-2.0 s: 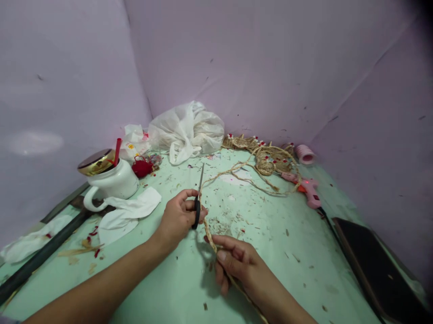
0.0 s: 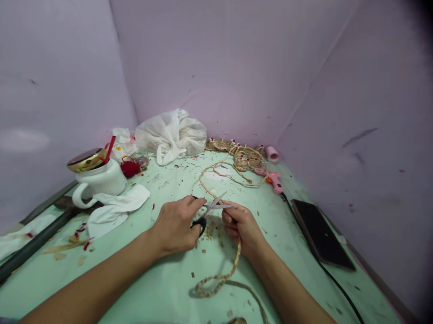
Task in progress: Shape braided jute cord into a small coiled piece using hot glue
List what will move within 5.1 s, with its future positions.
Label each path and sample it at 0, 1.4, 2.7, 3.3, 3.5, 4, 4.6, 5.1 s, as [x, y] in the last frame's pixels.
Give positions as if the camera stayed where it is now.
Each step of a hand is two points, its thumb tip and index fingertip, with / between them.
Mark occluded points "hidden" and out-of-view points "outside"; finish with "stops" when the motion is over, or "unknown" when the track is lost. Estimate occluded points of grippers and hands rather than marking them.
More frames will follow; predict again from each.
black-handled scissors: [206, 212] [201, 203] [197, 193] [198, 204] [201, 207] [202, 207] [203, 208] [176, 185]
left hand: [197, 223]/[207, 203] [191, 217]/[205, 208] [190, 209]/[196, 190] [187, 217]/[199, 199] [187, 219]/[202, 201] [189, 218]/[202, 201] [188, 220]/[206, 207] [170, 196]/[172, 191]
right hand: [221, 209]/[218, 205] [221, 207]/[216, 203] [223, 207]/[213, 200] [220, 207]/[213, 206] [223, 207]/[218, 205] [225, 201]/[217, 207] [225, 203]/[225, 214] [227, 202]/[220, 204]

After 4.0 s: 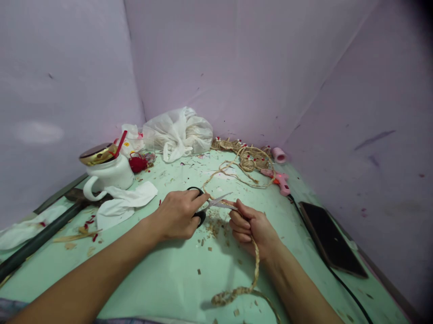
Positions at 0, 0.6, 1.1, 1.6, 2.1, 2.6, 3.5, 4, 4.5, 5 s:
black-handled scissors: [208, 204] [209, 206] [182, 181] [179, 184] [174, 180] stops
braided jute cord: [230, 205] [231, 207] [231, 202] [226, 204] [204, 208] [208, 208] [247, 197] [227, 194] [213, 192] [212, 157]
left hand: [196, 214]/[209, 198] [195, 217]/[213, 204] [176, 192]/[178, 188] [173, 192]/[175, 190] [206, 190]/[210, 199] [213, 205]/[208, 219] unknown
right hand: [233, 199]/[224, 204] [233, 200]/[233, 211] [235, 199]/[228, 202] [232, 201]/[221, 202] [214, 214]/[202, 227] [216, 210]/[210, 210] [248, 187]/[242, 193] [247, 189]/[240, 189] [260, 177]/[258, 178] [246, 177]/[239, 179]

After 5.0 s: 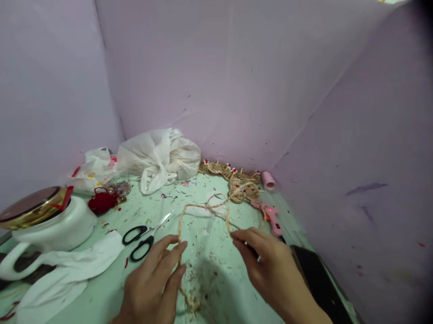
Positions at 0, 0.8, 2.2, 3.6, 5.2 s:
braided jute cord: [196, 207] [213, 219] [209, 222] [213, 229] [204, 312]
red yarn ball: [103, 202] [103, 202] [103, 202] [88, 206] [157, 220]
left hand: [178, 267]/[186, 245] [226, 239]/[207, 252] [184, 212]/[193, 195] [120, 200]/[124, 194] [152, 215]/[172, 208]
right hand: [236, 241]/[227, 240] [218, 224]/[212, 237] [210, 225]/[206, 237] [214, 234]/[217, 244] [248, 217]/[246, 221]

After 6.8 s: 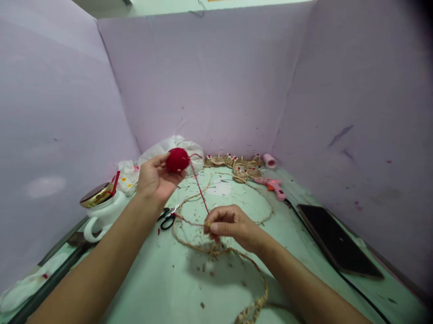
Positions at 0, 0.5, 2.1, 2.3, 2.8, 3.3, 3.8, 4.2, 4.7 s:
braided jute cord: [227, 250] [225, 248] [230, 249] [230, 248] [229, 246] [224, 232] [223, 231] [224, 240] [222, 247]
red yarn ball: [177, 160] hidden [154, 196] stops
right hand: [210, 227]/[208, 228] [224, 205]/[223, 209] [215, 208]/[217, 211] [215, 210]/[215, 214] [214, 211]/[217, 216] [212, 213]/[216, 216] [210, 214]/[214, 213] [209, 218]/[213, 218] [207, 225]/[211, 229]

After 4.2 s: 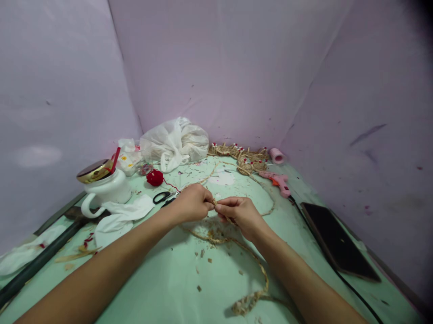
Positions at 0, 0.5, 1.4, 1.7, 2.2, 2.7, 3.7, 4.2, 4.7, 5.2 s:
braided jute cord: [227, 229] [224, 236] [222, 237] [224, 238] [223, 237] [223, 238] [225, 224] [225, 226] [221, 225] [222, 224]
left hand: [210, 206]/[212, 213] [214, 204]/[211, 208] [221, 199]/[220, 203] [217, 199]/[218, 204] [216, 201]/[220, 207] [222, 205]/[226, 206] [219, 205]/[216, 209] [223, 213]/[220, 219] [221, 213]/[219, 218] [218, 211]/[220, 216]
right hand: [213, 206]/[216, 207] [211, 213]/[214, 217] [220, 197]/[223, 201] [215, 200]/[219, 201] [218, 200]/[219, 201] [226, 195]/[230, 201] [220, 200]/[224, 205] [230, 204]/[229, 200] [220, 213]/[220, 212] [222, 213]/[224, 215]

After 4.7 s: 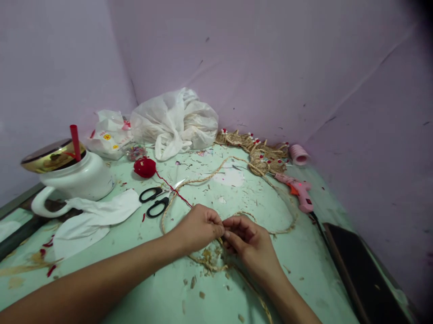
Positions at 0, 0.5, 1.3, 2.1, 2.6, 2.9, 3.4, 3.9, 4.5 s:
braided jute cord: [221, 248] [223, 245] [219, 249] [220, 250] [221, 252] [216, 267] [215, 268] [216, 267] [227, 263]
left hand: [223, 231]/[219, 236] [220, 225]/[221, 231] [200, 234]/[201, 241] [210, 232]/[216, 235] [209, 237]/[213, 243] [212, 233]/[224, 233] [211, 233]/[219, 239] [213, 232]/[219, 237] [211, 238]/[209, 241]
right hand: [222, 232]/[223, 228] [225, 230]/[227, 232] [215, 227]/[217, 230] [216, 232]/[219, 232] [218, 238]/[220, 238] [220, 241]/[217, 243] [224, 235]/[218, 239] [224, 233]/[220, 237] [234, 234]/[233, 239]

